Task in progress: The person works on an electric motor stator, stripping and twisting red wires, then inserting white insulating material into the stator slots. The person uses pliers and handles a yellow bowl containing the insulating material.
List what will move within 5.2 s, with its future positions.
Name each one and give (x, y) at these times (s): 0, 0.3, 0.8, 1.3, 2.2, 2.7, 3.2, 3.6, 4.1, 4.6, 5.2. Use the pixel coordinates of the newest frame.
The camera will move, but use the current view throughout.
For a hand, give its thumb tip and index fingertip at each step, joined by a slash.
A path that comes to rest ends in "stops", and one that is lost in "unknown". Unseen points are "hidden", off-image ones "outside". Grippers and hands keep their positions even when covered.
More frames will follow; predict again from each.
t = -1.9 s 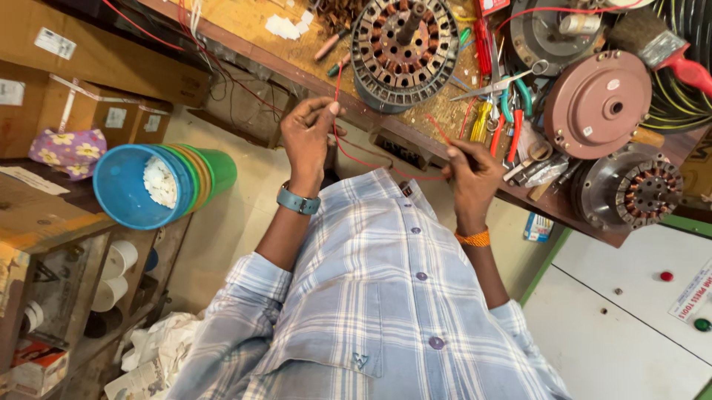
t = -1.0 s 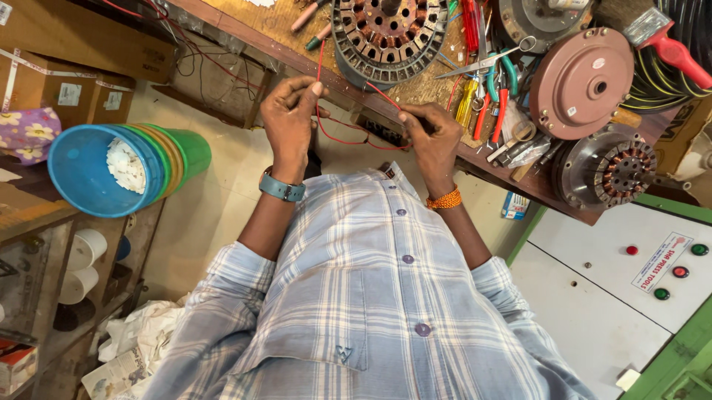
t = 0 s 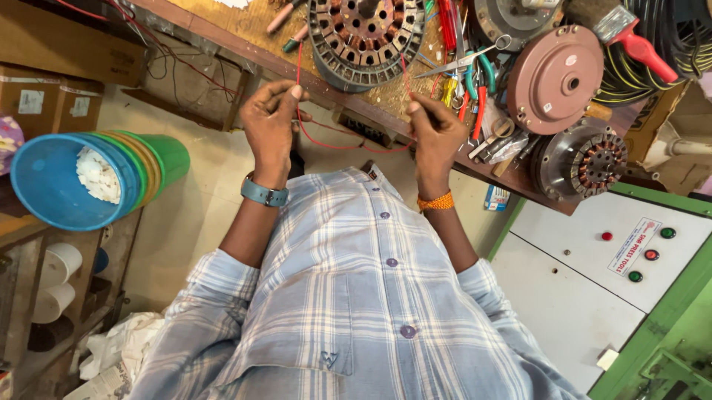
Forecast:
red wire: (343, 147) (340, 147) (343, 144) (368, 145) (53, 53) outside (166, 132) stops
copper-wound stator with shaft: (366, 21) (366, 21) (366, 21) (366, 21) (366, 21) (366, 21) (366, 21) (366, 21) (366, 21) (359, 30) (345, 26)
left hand: (297, 89)/(297, 86) (301, 89)/(300, 86) (304, 89)/(302, 85) (347, 145)/(352, 136) outside/(20, 40) outside (149, 136)/(156, 129) (293, 120)/(277, 63) (334, 96)/(328, 60) (323, 24)/(324, 19) (353, 21)/(342, 10)
right hand: (413, 110)/(412, 100) (394, 122)/(392, 111) (392, 116)/(391, 105) (385, 119)/(405, 104) outside outside outside (371, 192)/(368, 186) (455, 166)/(451, 161) (449, 157)/(444, 151) (425, 189)/(423, 182)

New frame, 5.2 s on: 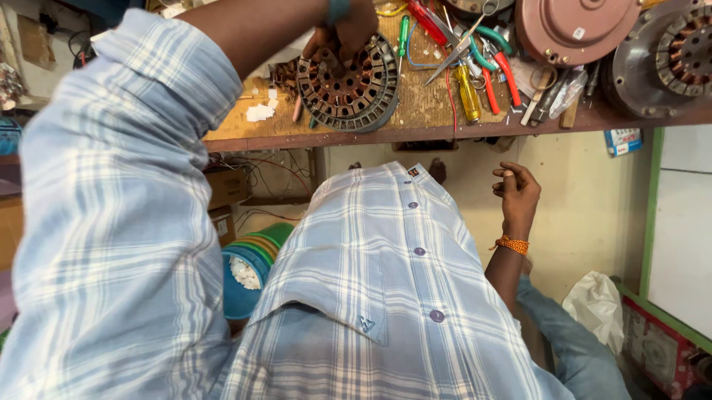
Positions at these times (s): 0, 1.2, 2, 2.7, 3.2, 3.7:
copper-wound stator with shaft: (343, 76) (324, 136) (342, 90) (332, 66) stops
steel scissors: (463, 44) (463, 44) (463, 44) (463, 44) (463, 44) (442, 37)
left hand: (354, 64)/(343, 61) (355, 134)/(355, 145) (359, 101)/(354, 109) (277, 91)/(274, 82) (343, 167)/(345, 159) (369, 178)/(367, 169)
right hand: (507, 169)/(501, 163) (385, 197)/(358, 51) (365, 131)/(367, 13) (370, 118)/(379, 31) (496, 114)/(498, 103) (439, 64)/(436, 41)

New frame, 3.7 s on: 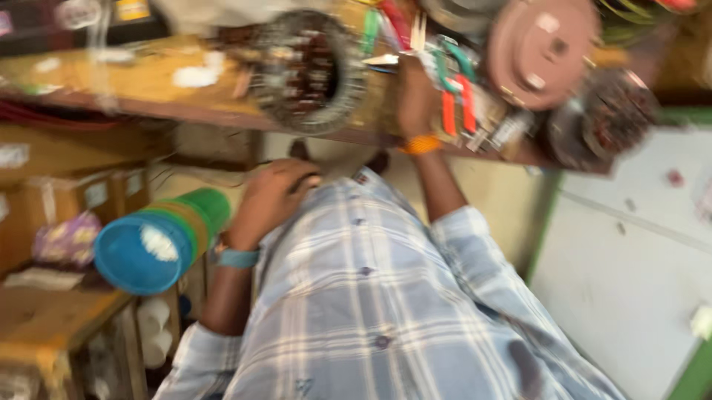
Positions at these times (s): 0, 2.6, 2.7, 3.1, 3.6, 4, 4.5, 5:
small white insulation piece: hidden hidden hidden hidden (335, 193) (296, 169) (324, 89) (302, 55)
right hand: (403, 69)/(404, 45) (443, 98)/(445, 72) (442, 94)/(444, 70) (443, 94)/(446, 88) (344, 189)/(349, 183) (303, 192)/(302, 169) (330, 104)/(333, 100) (309, 69)/(316, 65)

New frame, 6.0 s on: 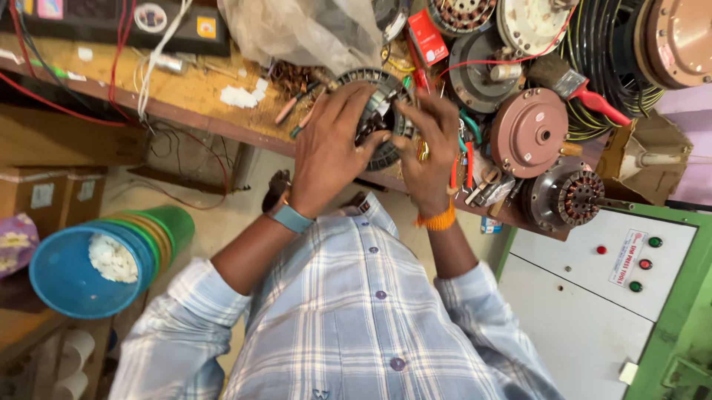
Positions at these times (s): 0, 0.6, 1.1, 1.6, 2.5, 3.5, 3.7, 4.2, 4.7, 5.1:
copper-wound stator with shaft: (376, 111) (370, 105) (366, 108) (354, 111) (360, 109) (368, 116) (372, 119) (361, 117) (394, 86) (394, 86)
left hand: (378, 131)/(370, 84) (366, 112)/(355, 90) (365, 108)/(354, 91) (349, 122)/(337, 98) (361, 133)/(352, 102) (373, 141)/(363, 101) (374, 142)/(365, 103) (358, 140)/(355, 101) (297, 160)/(301, 143) (170, 274)/(168, 273)
right hand: (396, 132)/(403, 115) (433, 183)/(427, 179) (459, 168)/(452, 163) (461, 181)/(456, 177) (365, 118)/(373, 111) (376, 122)/(384, 115) (378, 122)/(385, 116) (452, 148)/(458, 146) (446, 117)/(447, 110) (379, 170)/(381, 172)

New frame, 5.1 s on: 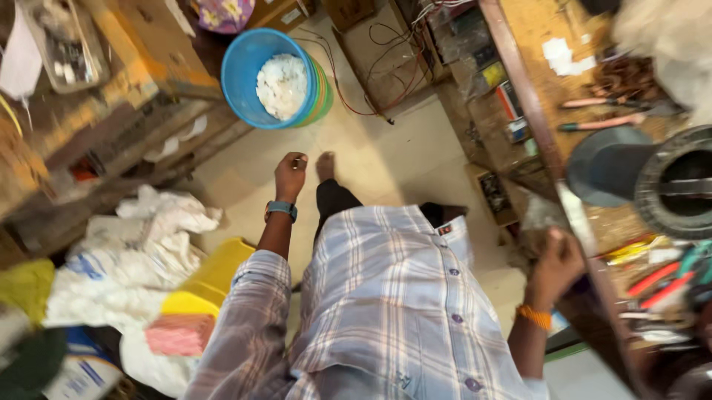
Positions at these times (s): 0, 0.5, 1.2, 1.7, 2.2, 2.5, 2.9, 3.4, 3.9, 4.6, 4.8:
stack of blue and green buckets: (268, 79) (259, 68) (410, 214) (410, 150) (398, 123) stops
stack of yellow and green buckets: (322, 91) (322, 91) (322, 91) (302, 94) (297, 108) (306, 152) (435, 190) (418, 179) stops
handful of white insulation pieces: hidden hidden hidden hidden hidden hidden hidden hidden hidden (602, 267) (624, 247)
left hand: (310, 143)/(308, 141) (243, 102)/(238, 98) (265, 123)/(271, 126) (281, 93)/(272, 95) (280, 115)/(281, 93) (260, 166)/(269, 148) (382, 184)/(383, 158) (348, 152)/(342, 140) (268, 175)/(261, 163) (316, 117)/(311, 103) (325, 108)/(318, 89)
right hand: (554, 226)/(550, 228) (281, 82)/(315, 62) (438, 286)/(446, 268) (421, 199)/(435, 191) (439, 202)/(433, 194) (475, 269)/(469, 251) (551, 329)/(552, 319) (399, 163)/(398, 150) (394, 170)/(395, 182) (577, 237)/(584, 237) (589, 211)/(603, 217)

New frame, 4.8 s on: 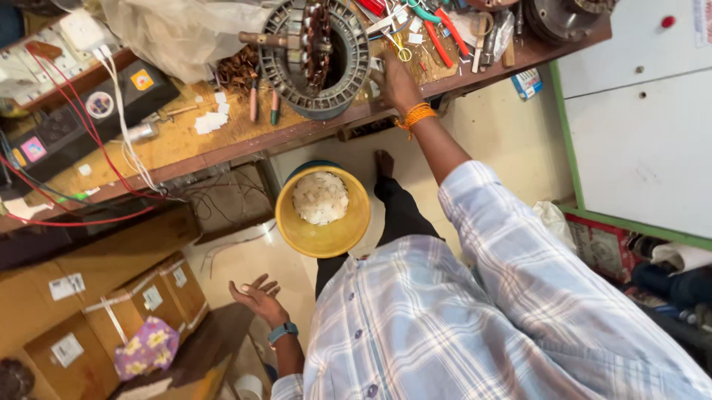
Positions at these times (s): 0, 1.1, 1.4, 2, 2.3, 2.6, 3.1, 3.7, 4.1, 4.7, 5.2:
folded white insulation piece: hidden (384, 60) (374, 87) (345, 164) (341, 151) (348, 138) (355, 129) (338, 186) (347, 183) (348, 145) (302, 29)
left hand: (239, 281)/(227, 277) (289, 228)/(257, 233) (312, 172)/(315, 154) (360, 161)/(340, 160) (343, 157)/(335, 168) (346, 140)/(344, 152) (357, 139)/(348, 125) (362, 205)/(343, 193) (368, 197)/(350, 188) (348, 153)/(344, 159) (299, 52)/(266, 14)
right hand: (364, 63)/(374, 48) (379, 60)/(374, 50) (394, 95)/(389, 95) (352, 157)/(346, 153) (357, 156)/(347, 148) (359, 146)/(357, 134) (366, 126)/(367, 121) (342, 179)/(338, 171) (358, 181)/(341, 169) (358, 158)/(359, 143) (306, 23)/(309, 20)

